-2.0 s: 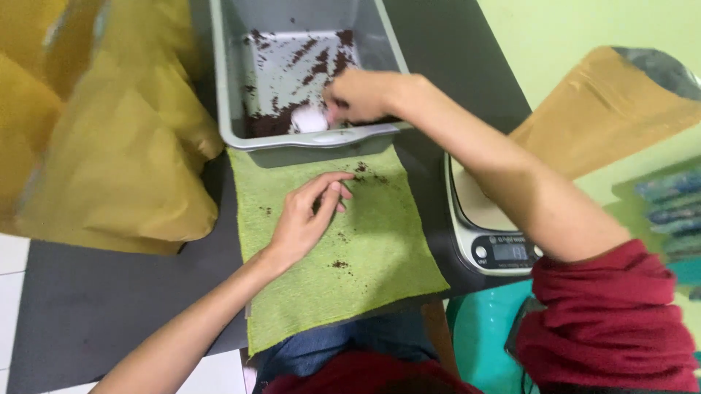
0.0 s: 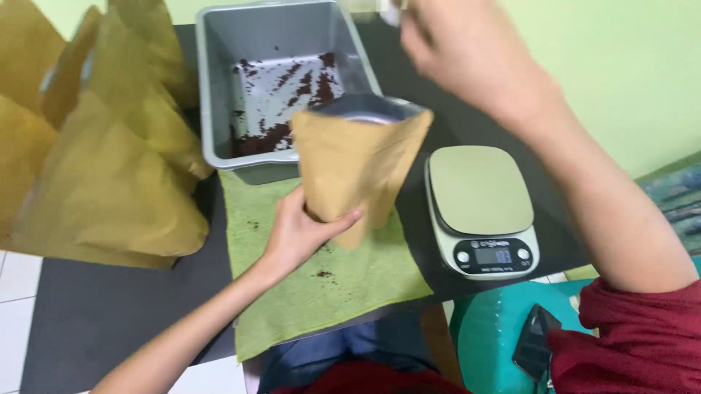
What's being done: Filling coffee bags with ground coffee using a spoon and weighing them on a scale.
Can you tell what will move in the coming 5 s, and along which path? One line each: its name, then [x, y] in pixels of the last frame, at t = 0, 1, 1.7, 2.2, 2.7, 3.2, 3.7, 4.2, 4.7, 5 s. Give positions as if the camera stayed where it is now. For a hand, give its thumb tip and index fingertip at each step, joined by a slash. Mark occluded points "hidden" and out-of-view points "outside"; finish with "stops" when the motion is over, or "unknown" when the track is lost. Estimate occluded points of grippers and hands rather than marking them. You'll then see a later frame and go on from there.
brown kraft stand-up coffee pouch: [356, 166] [331, 197] [328, 210] [358, 266] [348, 259] [348, 244] [334, 217] [334, 220] [272, 190] [261, 186]
white plastic spoon: [391, 13] [327, 121] [327, 121] [332, 125] [331, 123] [318, 122] [355, 136] [321, 135] [332, 124] [339, 118]
left hand: [359, 216]/[340, 190] [329, 235]/[310, 196] [324, 241]/[306, 225] [336, 281]/[328, 241] [331, 276]/[318, 237] [334, 268]/[316, 232] [330, 250]/[307, 223] [329, 248]/[309, 227] [285, 226]/[260, 220] [281, 219]/[251, 215]
right hand: [412, 22]/[426, 26] [322, 82]/[314, 61] [367, 135]/[357, 124] [344, 109]/[335, 110] [346, 110]/[334, 106] [344, 96]/[339, 95] [378, 135]/[384, 129] [319, 97]/[321, 94] [324, 100]/[340, 82] [342, 139]/[354, 128]

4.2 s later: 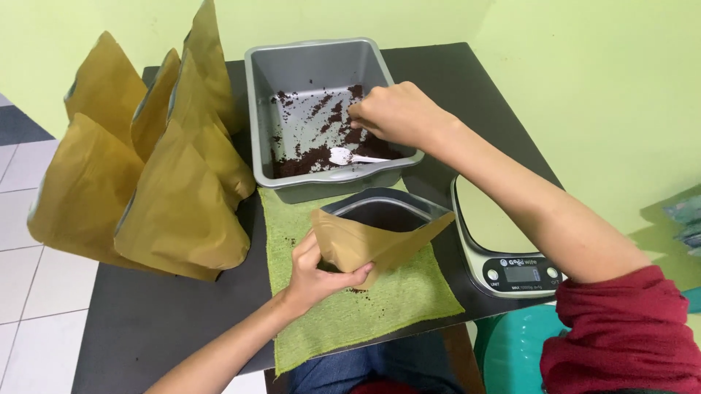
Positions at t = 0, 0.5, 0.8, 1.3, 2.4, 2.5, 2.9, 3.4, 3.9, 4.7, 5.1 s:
brown kraft stand-up coffee pouch: [375, 235] [316, 207] [306, 204] [313, 201] [346, 209] [358, 211] [358, 218] [369, 233] [370, 235] [373, 225] [369, 226]
white plastic spoon: [358, 158] [369, 148] [376, 142] [387, 133] [412, 147] stops
left hand: [367, 263]/[349, 242] [326, 241]/[302, 236] [322, 235]/[294, 231] [321, 231]/[297, 227] [341, 237]/[323, 224] [353, 239]/[337, 224] [359, 244]/[348, 220] [384, 253]/[367, 246] [374, 266]/[364, 246] [369, 254]/[360, 256] [378, 255]/[367, 246]
right hand: [358, 124]/[359, 121] [359, 127]/[373, 111] [372, 162]/[383, 152] [405, 127]/[400, 119] [362, 140]/[344, 100] [409, 171]/[378, 147] [373, 249]/[373, 237] [377, 236]/[387, 246] [374, 254]/[382, 249] [384, 225]/[390, 223] [406, 194]/[409, 212]

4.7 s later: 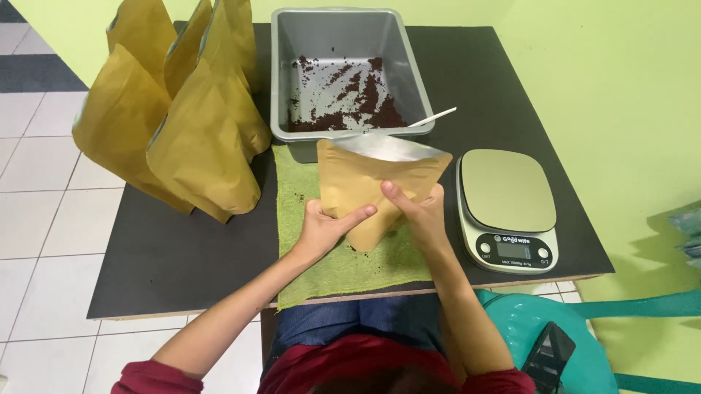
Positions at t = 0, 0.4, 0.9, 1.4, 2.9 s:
left hand: [368, 216]/[360, 216] [376, 213]/[367, 203] [385, 174]/[378, 148] [385, 171]/[382, 159] [350, 167]/[360, 157]
right hand: [385, 188]/[391, 188] [408, 156]/[409, 173] [381, 164]/[387, 164] [399, 160]/[398, 165] [426, 167]/[410, 173]

